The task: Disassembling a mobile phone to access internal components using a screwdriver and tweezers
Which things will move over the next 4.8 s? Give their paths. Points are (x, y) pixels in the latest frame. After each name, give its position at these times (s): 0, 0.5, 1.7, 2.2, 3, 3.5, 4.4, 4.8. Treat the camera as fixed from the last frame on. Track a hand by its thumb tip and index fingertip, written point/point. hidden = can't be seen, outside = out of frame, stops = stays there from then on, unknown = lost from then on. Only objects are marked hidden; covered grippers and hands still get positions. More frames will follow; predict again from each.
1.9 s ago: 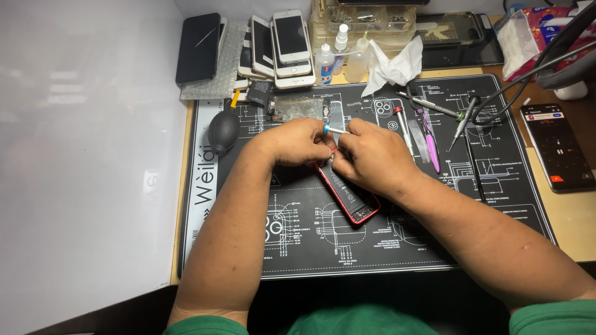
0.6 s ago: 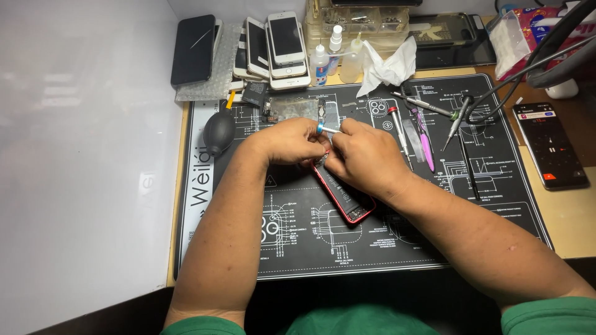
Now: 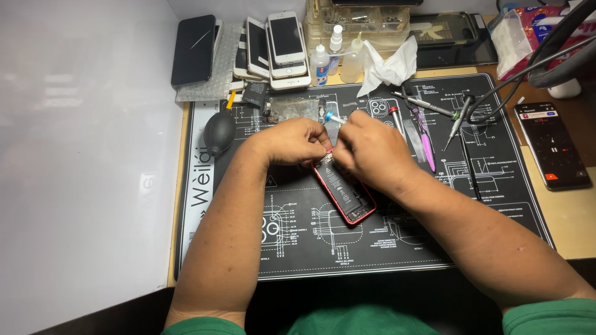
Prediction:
blue-capped screwdriver: (343, 121) (377, 83) (387, 88) (368, 101) (371, 129) (386, 138) (373, 159) (362, 166)
black phone battery: (338, 190) (338, 189) (338, 189) (338, 189) (338, 190) (339, 190) (347, 183) (350, 184)
left hand: (324, 156)/(323, 159) (324, 157)/(325, 159) (325, 166)/(331, 156) (322, 164)/(330, 155) (324, 168)/(329, 159) (326, 165)/(337, 152) (330, 149)/(343, 146) (331, 147)/(342, 147)
right hand: (337, 142)/(348, 145) (370, 100)/(375, 101) (388, 103)/(367, 89) (362, 121)/(394, 52) (354, 146)/(355, 133) (363, 119)/(359, 126) (357, 154)/(359, 147) (354, 163)/(348, 152)

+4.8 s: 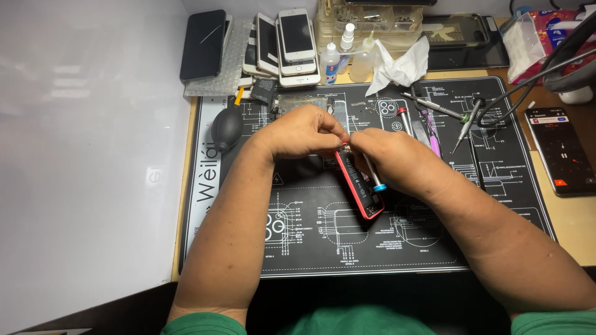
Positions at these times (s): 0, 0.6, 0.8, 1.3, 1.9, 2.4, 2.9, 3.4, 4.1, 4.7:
blue-capped screwdriver: (369, 166) (385, 157) (388, 141) (405, 135) (384, 131) (381, 132) (380, 127) (380, 127) (395, 111) (354, 163)
left hand: (339, 146)/(350, 147) (336, 148)/(349, 148) (334, 154)/(346, 149) (338, 177)/(342, 154) stops
right hand: (361, 163)/(355, 152) (365, 155)/(372, 145) (367, 141)/(364, 131) (374, 145)/(367, 136) (365, 143)/(363, 142) (361, 145)/(361, 143) (358, 142)/(356, 143) (359, 140)/(357, 141) (371, 117)/(363, 128) (343, 160)/(345, 157)

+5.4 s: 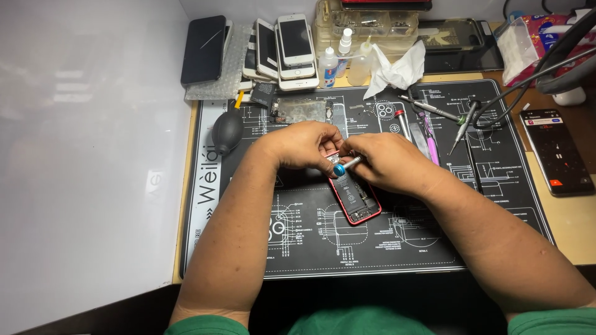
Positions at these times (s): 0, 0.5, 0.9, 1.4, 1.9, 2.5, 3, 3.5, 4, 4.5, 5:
red opened phone: (353, 187) (354, 181) (354, 186) (352, 189) (352, 158) (351, 115) (354, 153) (353, 123) (331, 100) (333, 102) (334, 106)
blue-capped screwdriver: (354, 162) (384, 93) (356, 90) (396, 100) (407, 112) (410, 115) (423, 99) (416, 125) (415, 139) stops
black tweezers: (474, 168) (474, 168) (474, 168) (474, 168) (474, 168) (474, 168) (474, 168) (474, 168) (474, 168) (474, 168) (468, 131)
black phone battery: (348, 192) (347, 185) (348, 191) (347, 194) (349, 164) (349, 123) (356, 157) (359, 126) (339, 101) (339, 104) (341, 107)
left hand: (336, 181)/(338, 155) (338, 179)/(341, 154) (337, 181)/(340, 156) (344, 178)/(346, 154) (345, 146)/(353, 131) (332, 113)/(339, 87) (336, 163)/(351, 153) (351, 134)/(358, 126) (338, 99)/(344, 84) (339, 101)/(344, 91) (341, 104)/(346, 92)
right hand: (348, 164)/(349, 156) (375, 102)/(375, 92) (357, 100)/(356, 94) (387, 109)/(386, 98) (401, 117)/(400, 117) (415, 120)/(412, 126) (417, 106)/(419, 105) (414, 134)/(417, 136) (450, 101)/(451, 112) (480, 117)/(479, 121) (457, 141)/(456, 111)

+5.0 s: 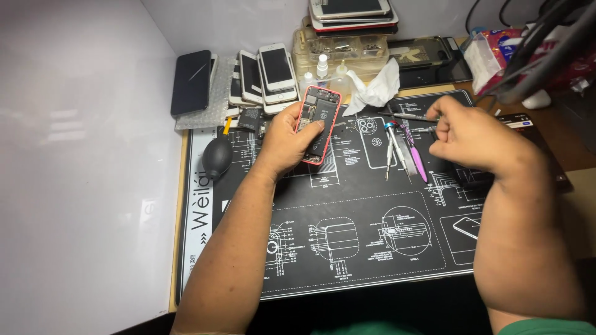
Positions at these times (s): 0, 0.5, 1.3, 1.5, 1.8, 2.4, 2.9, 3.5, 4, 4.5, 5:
red opened phone: (317, 126) (315, 120) (336, 130) (337, 132) (334, 134) (333, 130) (335, 137) (334, 139) (335, 140) (250, 85) (197, 80)
black tweezers: (443, 140) (374, 147) (395, 120) (388, 125) (390, 118) (385, 112) (390, 118) (385, 124) (376, 123) (368, 139) (291, 150)
black phone battery: (323, 126) (322, 119) (342, 127) (343, 129) (341, 131) (340, 129) (344, 135) (346, 135) (352, 135) (347, 144) (279, 161)
left hand: (322, 123)/(327, 111) (327, 116)/(325, 104) (339, 130)/(340, 110) (340, 134)/(343, 113) (335, 135)/(338, 115) (340, 133)/(344, 110) (338, 139)/(340, 119) (341, 142)/(342, 120) (343, 143)/(342, 121) (245, 89)/(231, 75) (197, 82)/(175, 73)
right hand: (435, 149)/(432, 122) (366, 155)/(361, 153) (369, 119)/(373, 118) (365, 121)/(369, 120) (366, 118)/(366, 119) (370, 113)/(371, 112) (360, 122)/(363, 118) (383, 119)/(372, 111) (355, 132)/(359, 130) (355, 146)/(353, 137) (291, 157)/(286, 151)

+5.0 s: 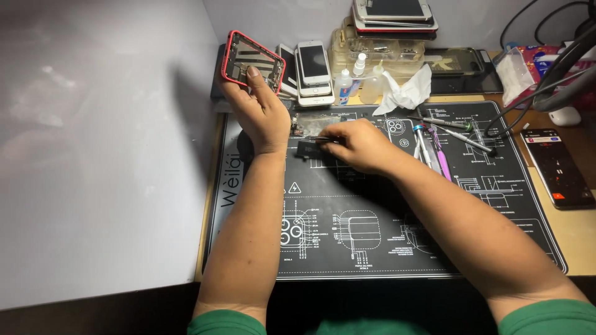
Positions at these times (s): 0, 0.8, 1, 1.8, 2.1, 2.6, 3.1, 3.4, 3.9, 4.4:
red opened phone: (253, 63) (349, 172) (354, 170) (358, 174) (359, 175) (358, 175) (359, 175) (358, 175) (358, 176) (363, 172)
black tweezers: (328, 140) (427, 90) (431, 98) (405, 143) (408, 144) (408, 146) (409, 146) (407, 144) (420, 125) (414, 118)
left hand: (253, 65)/(234, 55) (360, 166)/(367, 155) (363, 165)/(364, 154) (363, 171)/(362, 159) (363, 170)/(362, 159) (363, 170)/(361, 160) (363, 170)/(361, 159) (363, 170)/(361, 159) (363, 171)/(361, 160) (362, 163)/(362, 157)
right hand: (326, 147)/(321, 140) (426, 101)/(419, 90) (430, 105)/(431, 80) (399, 156)/(393, 153) (401, 157)/(397, 155) (401, 157)/(398, 157) (400, 158)/(396, 158) (398, 156)/(394, 155) (403, 137)/(401, 135) (400, 124)/(399, 119)

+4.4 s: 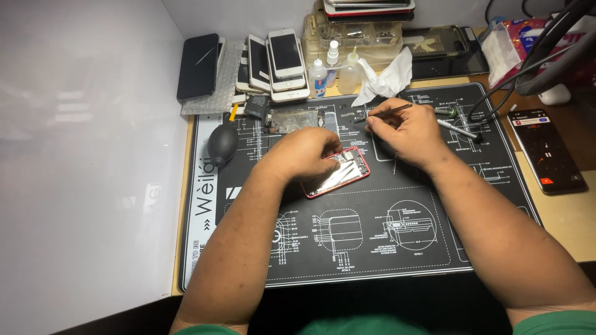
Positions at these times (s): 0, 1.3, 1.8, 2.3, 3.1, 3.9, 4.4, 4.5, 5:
black tweezers: (386, 113) (364, 124) (385, 119) (420, 109) (384, 148) stops
red-capped screwdriver: (395, 165) (395, 165) (395, 165) (395, 165) (395, 165) (395, 165) (395, 165) (395, 165) (422, 148)
left hand: (332, 165)/(333, 158) (316, 138)/(334, 127) (312, 132)/(328, 122) (343, 186)/(336, 167) (334, 180)/(338, 168) (336, 166)/(336, 165) stops
right hand: (371, 120)/(369, 114) (357, 129)/(355, 123) (370, 121)/(367, 115) (399, 107)/(396, 105) (381, 144)/(378, 136) (392, 138)/(410, 149) (398, 135)/(408, 138) (400, 133)/(409, 137) (414, 127)/(411, 141)

